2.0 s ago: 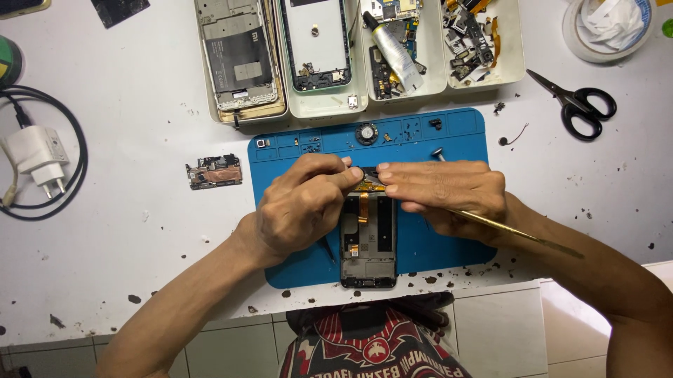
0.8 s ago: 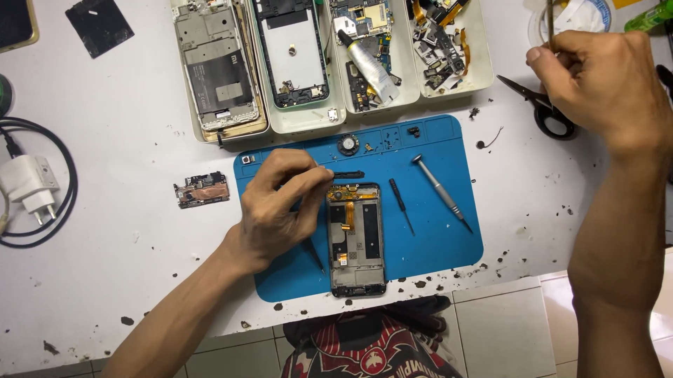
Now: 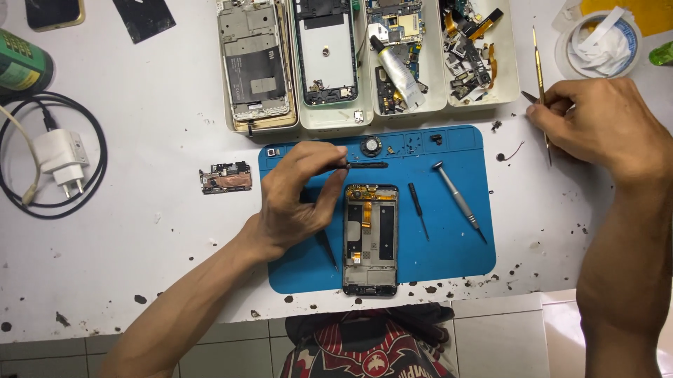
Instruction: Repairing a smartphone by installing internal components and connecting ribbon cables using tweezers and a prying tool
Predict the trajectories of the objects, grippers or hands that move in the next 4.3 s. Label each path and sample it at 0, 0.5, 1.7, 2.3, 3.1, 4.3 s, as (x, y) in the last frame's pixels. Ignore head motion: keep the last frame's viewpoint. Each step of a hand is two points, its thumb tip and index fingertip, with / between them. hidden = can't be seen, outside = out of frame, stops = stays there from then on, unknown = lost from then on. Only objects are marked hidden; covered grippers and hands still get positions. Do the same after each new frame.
gold metal prying tool: (542, 92) (528, 122) (524, 134) stops
black speaker module: (364, 165) (365, 164) (374, 174) (380, 190) (386, 193) (384, 187)
left hand: (345, 170)/(340, 154) (346, 172)/(335, 154) (353, 178)/(337, 153) (375, 206)/(370, 189) (376, 203)/(374, 184) (379, 194)/(371, 161)
right hand: (533, 108)/(547, 110) (507, 136)/(531, 109) (521, 142)/(542, 117) (384, 204)/(382, 195) (401, 208)/(396, 211) (386, 195)/(395, 196)

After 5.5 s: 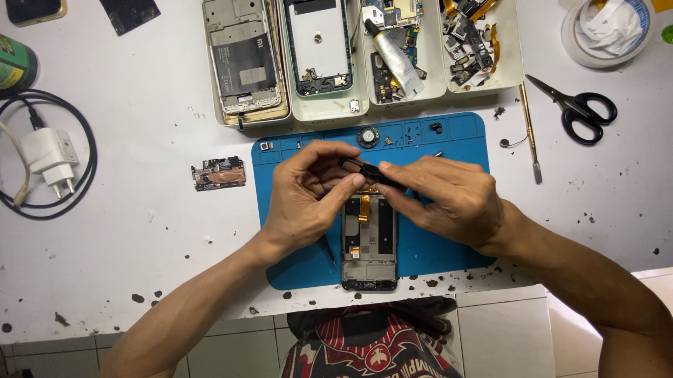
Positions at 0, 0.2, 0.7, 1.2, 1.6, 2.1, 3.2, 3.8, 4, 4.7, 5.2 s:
black speaker module: (373, 173) (374, 170) (372, 169) (372, 174) (376, 178) (372, 171) (330, 163) (290, 161) (282, 162) (256, 168) (194, 181)
open phone frame with orange ribbon cable: (369, 236) (369, 236) (369, 236) (369, 236) (369, 236) (369, 236) (369, 236) (368, 233) (369, 231) (374, 216) (374, 216)
left hand: (358, 175)/(356, 149) (362, 179)/(363, 150) (356, 172)/(363, 150) (343, 168)/(362, 176) (358, 180)/(360, 155) (348, 174)/(351, 145) (317, 150)/(313, 121) (281, 152)/(274, 131) (274, 154)/(269, 133) (264, 168)/(254, 132) (198, 187)/(203, 165)
right hand: (385, 184)/(379, 168) (390, 179)/(385, 160) (393, 177)/(385, 161) (402, 166)/(393, 183) (402, 161)/(401, 191) (399, 162)/(393, 194) (398, 171)/(393, 138) (388, 303)/(363, 179) (392, 298)/(362, 181) (423, 208)/(421, 135) (452, 166)/(454, 115)

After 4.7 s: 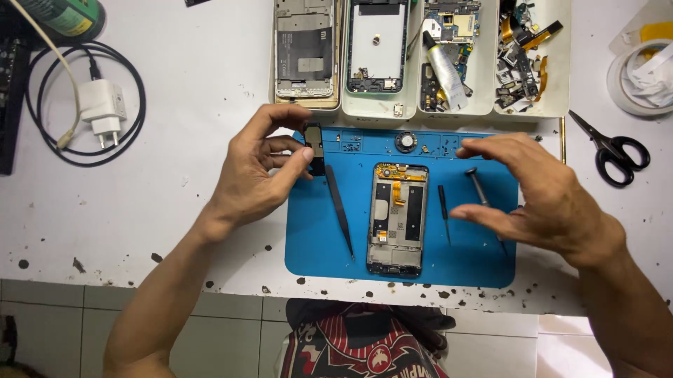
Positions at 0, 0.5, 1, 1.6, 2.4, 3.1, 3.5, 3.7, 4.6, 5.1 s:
black speaker module: (314, 149) (247, 152) (263, 148) (262, 152) (264, 145) stops
left hand: (310, 153)/(309, 117) (242, 161)/(253, 140) (250, 144)/(256, 145) (253, 153)/(261, 153) (327, 162)/(335, 162) (333, 146)/(345, 138) (383, 220)/(400, 196) (384, 247)/(396, 212) (386, 272)/(397, 239) (388, 276)/(398, 241)
right hand: (453, 218)/(466, 147) (484, 184)/(496, 135) (478, 187)/(484, 145) (476, 187)/(482, 150) (458, 186)/(464, 162) (451, 194)/(455, 176) (427, 229)/(426, 203) (432, 225)/(431, 202) (442, 209)/(445, 193) (448, 198)/(450, 186)

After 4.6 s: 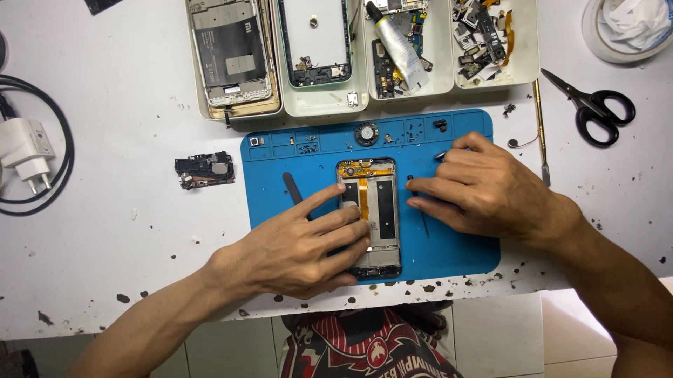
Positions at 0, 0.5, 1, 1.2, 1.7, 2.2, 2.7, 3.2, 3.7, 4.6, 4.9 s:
left hand: (360, 282)/(368, 243) (362, 285)/(368, 246) (361, 285)/(370, 249) (361, 288)/(370, 252) (355, 271)/(360, 238) (359, 262)/(365, 231) (359, 265)/(367, 241) (362, 263)/(365, 228) (361, 262)/(368, 195) (347, 250)/(358, 188) (292, 208)/(305, 193)
right hand: (413, 203)/(413, 185) (417, 191)/(417, 178) (404, 210)/(397, 190) (391, 232)/(383, 208) (388, 248)/(369, 213) (387, 250)/(371, 212) (387, 248)/(369, 211) (439, 186)/(436, 168) (441, 174)/(446, 158) (472, 129)/(480, 110) (465, 150)/(475, 123)

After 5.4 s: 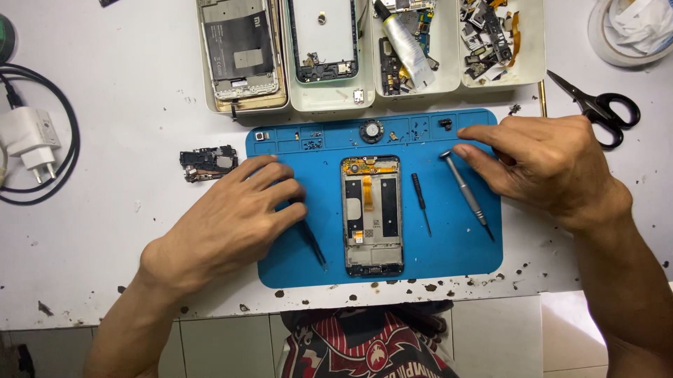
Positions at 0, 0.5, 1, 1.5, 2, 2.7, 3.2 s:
black tweezers: (306, 229) (295, 218) (404, 251) (428, 204) (455, 162) (468, 166) (420, 213)
left hand: (292, 211)/(297, 213) (260, 216)/(291, 215) (400, 268)/(418, 241) (342, 209)/(361, 191) (370, 238)/(373, 210) (354, 227)/(363, 199) (353, 212)/(347, 176)
right hand: (456, 154)/(465, 133) (425, 202)/(425, 177) (408, 292)/(395, 255) (417, 238)/(406, 227) (426, 189)/(417, 176) (441, 173)/(435, 178) (407, 197)/(392, 174)

